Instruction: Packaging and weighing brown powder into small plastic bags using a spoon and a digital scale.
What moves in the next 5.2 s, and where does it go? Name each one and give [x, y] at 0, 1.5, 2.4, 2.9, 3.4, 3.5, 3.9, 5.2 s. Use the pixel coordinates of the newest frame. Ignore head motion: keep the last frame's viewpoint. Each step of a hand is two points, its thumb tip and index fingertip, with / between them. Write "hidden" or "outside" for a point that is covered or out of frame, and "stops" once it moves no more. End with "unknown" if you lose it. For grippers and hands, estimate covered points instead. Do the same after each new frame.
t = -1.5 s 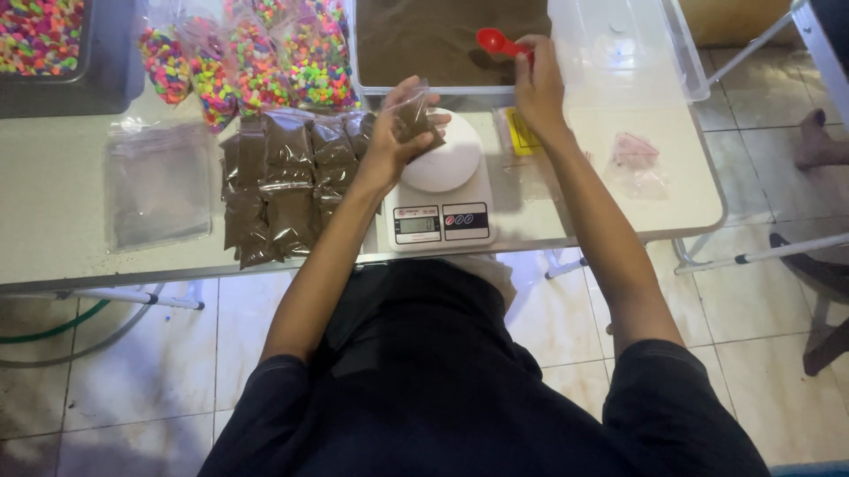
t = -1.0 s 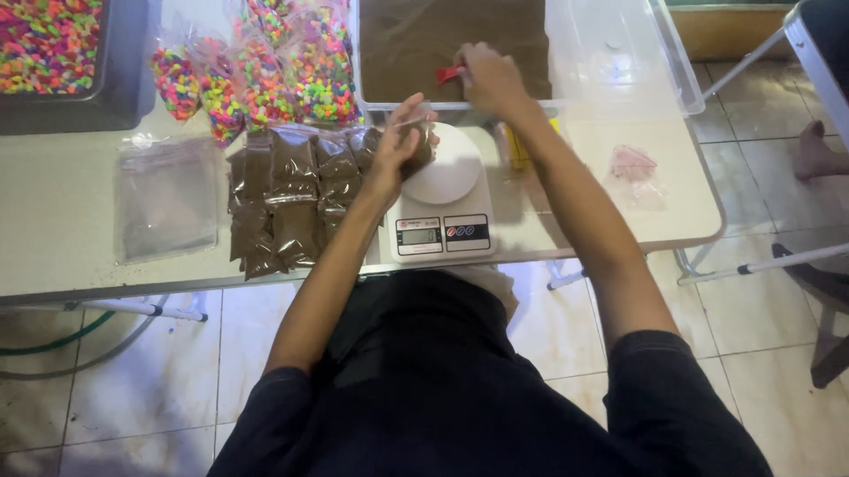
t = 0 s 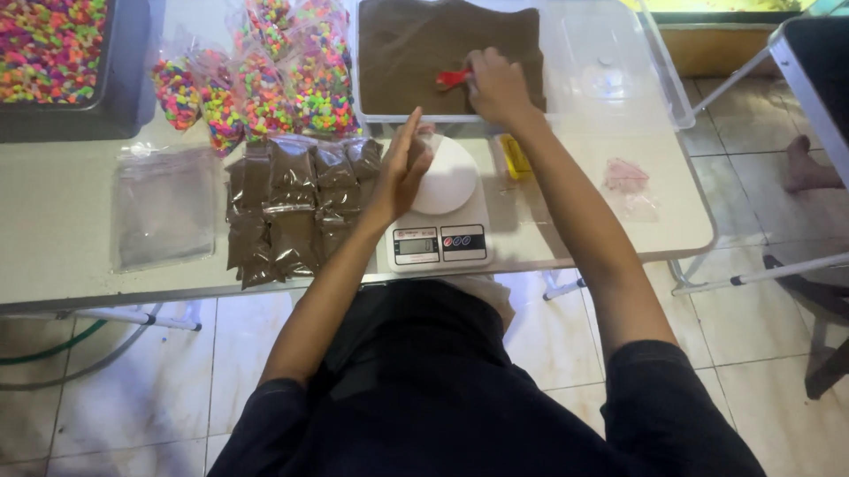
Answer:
red plastic spoon: [452, 78] [453, 110] [530, 86] [459, 75] [477, 72] [481, 70] [484, 66] [437, 106]
left hand: [430, 149]/[418, 109] [437, 151]/[410, 108] [371, 123]/[410, 108] [432, 152]/[432, 121] [428, 148]/[424, 118] [427, 149]/[424, 118] [438, 157]/[425, 117] [414, 136]/[426, 114]
right hand: [470, 73]/[467, 74] [472, 103]/[473, 104] [547, 95]/[546, 84] [471, 72]/[474, 63] [484, 70]/[483, 68] [489, 69]/[488, 70] [499, 68]/[494, 66] [464, 100]/[453, 91]

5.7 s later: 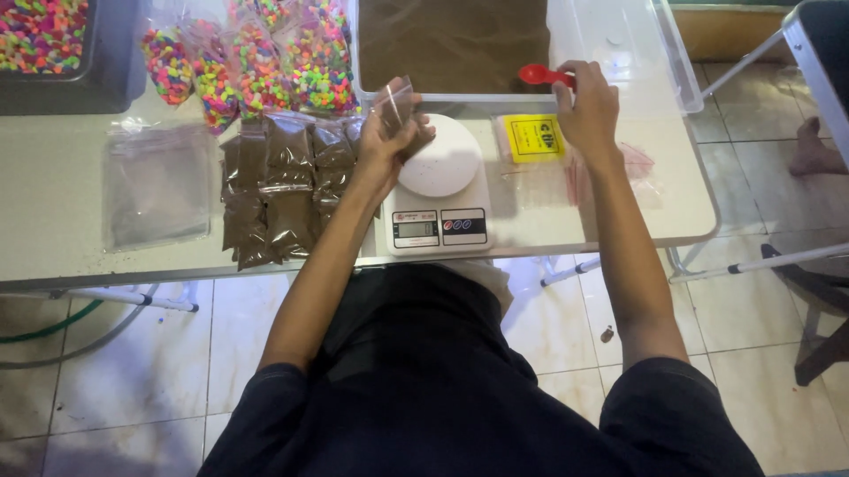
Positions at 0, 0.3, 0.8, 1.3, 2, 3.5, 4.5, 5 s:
red plastic spoon: [545, 76] [559, 87] [564, 88] [571, 89] stops
small zip bag of brown powder: [402, 119] [410, 124] [421, 132] [430, 188] [426, 232] [421, 240] [421, 149] [441, 154]
left hand: [409, 117]/[400, 80] [431, 134]/[405, 84] [411, 109]/[435, 93] [433, 200]/[429, 181] [413, 215]/[408, 206] [415, 221]/[411, 226] [432, 134]/[434, 139] [451, 199]/[445, 148]
right hand: [557, 82]/[560, 72] [565, 84]/[571, 84] [540, 107]/[545, 70] [438, 213]/[447, 202] [426, 234]/[434, 226] [432, 233]/[435, 231] [512, 199]/[512, 201] [510, 199]/[507, 206]

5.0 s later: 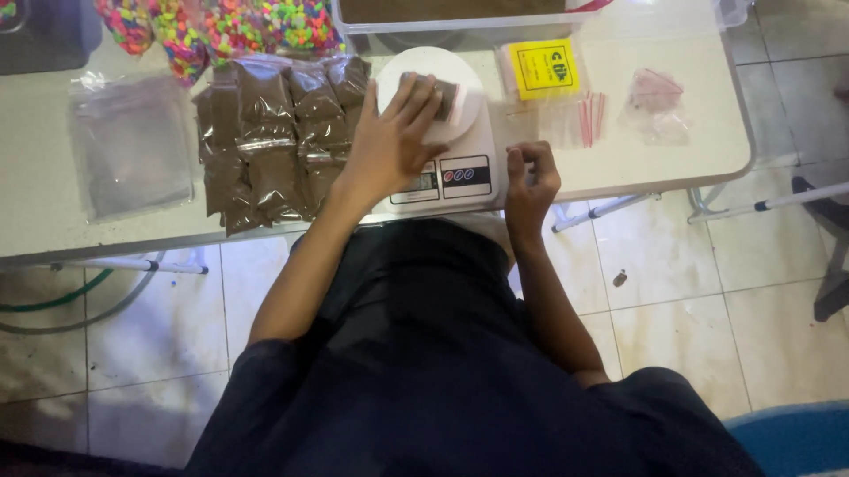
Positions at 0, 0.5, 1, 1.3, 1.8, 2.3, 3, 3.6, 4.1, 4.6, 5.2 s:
small zip bag of brown powder: [435, 98] [427, 93] [427, 93] [427, 93] [427, 93] [440, 102] [433, 102] [423, 92] [109, 144] hidden hidden
left hand: [449, 150]/[440, 91] [383, 151]/[360, 84] [351, 160]/[334, 97] [351, 160]/[336, 99] [411, 114]/[414, 72] [446, 147]/[448, 96] [409, 83]/[436, 38] [385, 97]/[429, 74] [111, 144]/[80, 136] [206, 150]/[185, 110] [261, 220]/[195, 164]
right hand: [515, 148]/[512, 156] [530, 149]/[517, 154] [537, 151]/[520, 151] [539, 151]/[520, 152] [538, 155]/[520, 154] [542, 155]/[522, 154] [542, 156]/[522, 155] [548, 158]/[523, 158] [544, 160]/[522, 164] [543, 162]/[520, 161] [406, 227]/[414, 168]

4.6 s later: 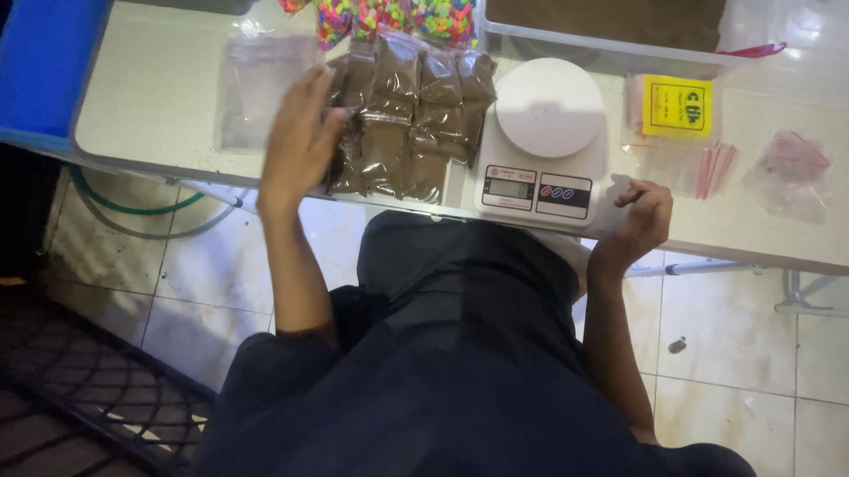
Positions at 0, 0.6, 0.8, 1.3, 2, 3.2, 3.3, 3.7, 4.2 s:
left hand: [342, 107]/[330, 68] [367, 182]/[324, 117] [395, 181]/[351, 121] [382, 201]/[372, 129] [381, 189]/[380, 115] [520, 218]/[535, 192] [532, 220]/[545, 196] [569, 205]/[581, 167] [700, 157]/[699, 138]
right hand: [655, 195]/[628, 189] [502, 223]/[527, 169] [383, 189]/[422, 122] [402, 207]/[422, 113] [412, 199]/[421, 98] [680, 180]/[712, 177] [707, 179]/[722, 178] [722, 166]/[730, 169] [665, 162]/[790, 120]

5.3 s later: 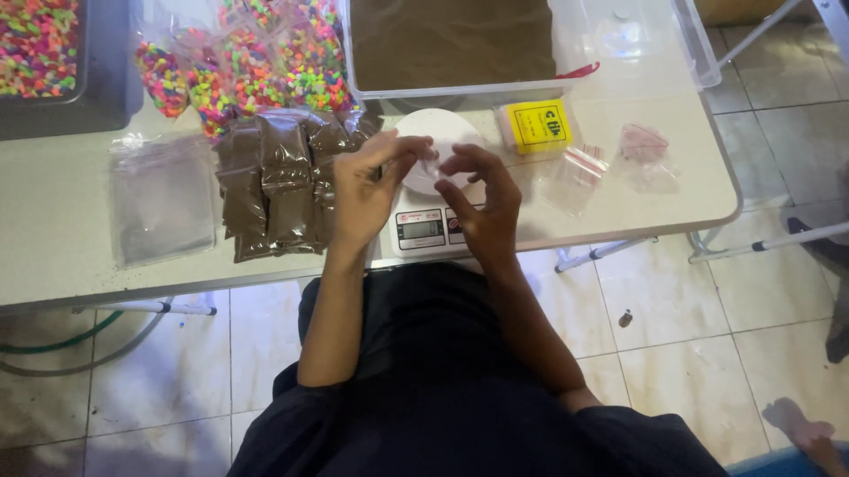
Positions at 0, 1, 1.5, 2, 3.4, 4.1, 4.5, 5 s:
red plastic spoon: [577, 73] [577, 73] [577, 73] [577, 73] [512, 38] [489, 37] [461, 37] [487, 16]
small clear zip bag: [427, 166] [395, 146] [396, 135] [408, 130] [387, 52] [412, 38] [398, 36] [406, 40]
left hand: [424, 151]/[431, 149] [402, 145]/[400, 129] [415, 164]/[391, 106] [424, 158]/[421, 108] [408, 72]/[392, 32] [429, 57]/[414, 19] [417, 58]/[400, 19] [423, 58]/[405, 21]
right hand: [436, 179]/[454, 145] [423, 186]/[400, 164] [425, 199]/[408, 168] [450, 155]/[444, 132] [526, 34]/[524, 39] [502, 34]/[500, 33] [467, 30]/[469, 37] [500, 12]/[498, 21]

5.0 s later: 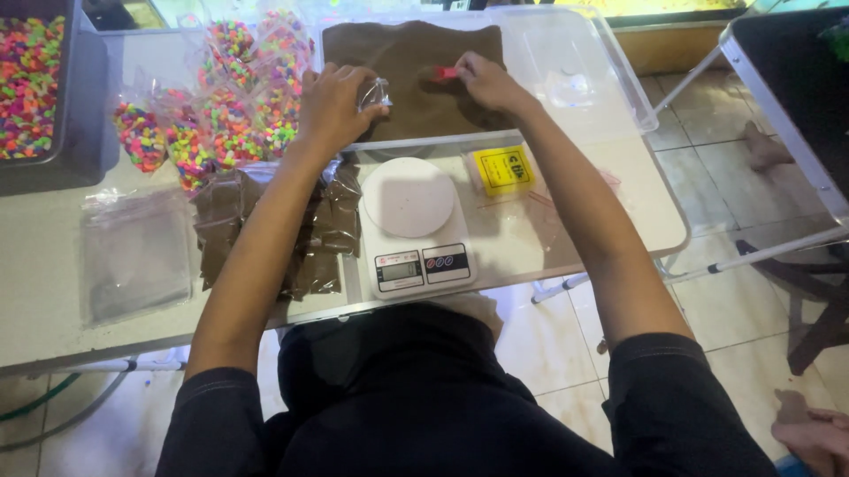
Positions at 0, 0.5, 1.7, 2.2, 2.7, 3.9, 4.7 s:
red plastic spoon: [446, 73] [404, 67] hidden [360, 49] [348, 37] [358, 58] [364, 45]
small clear zip bag: [374, 94] [361, 79] [376, 63] [379, 65] [356, 63] [362, 70] [375, 64]
left hand: [390, 110]/[373, 78] [379, 94]/[363, 61] [340, 25]/[380, 36] [340, 21]/[377, 56] [370, 77]/[358, 30] [399, 106]/[375, 53] [391, 104]/[374, 78]
right hand: [458, 69]/[456, 76] [424, 64]/[419, 73] unknown

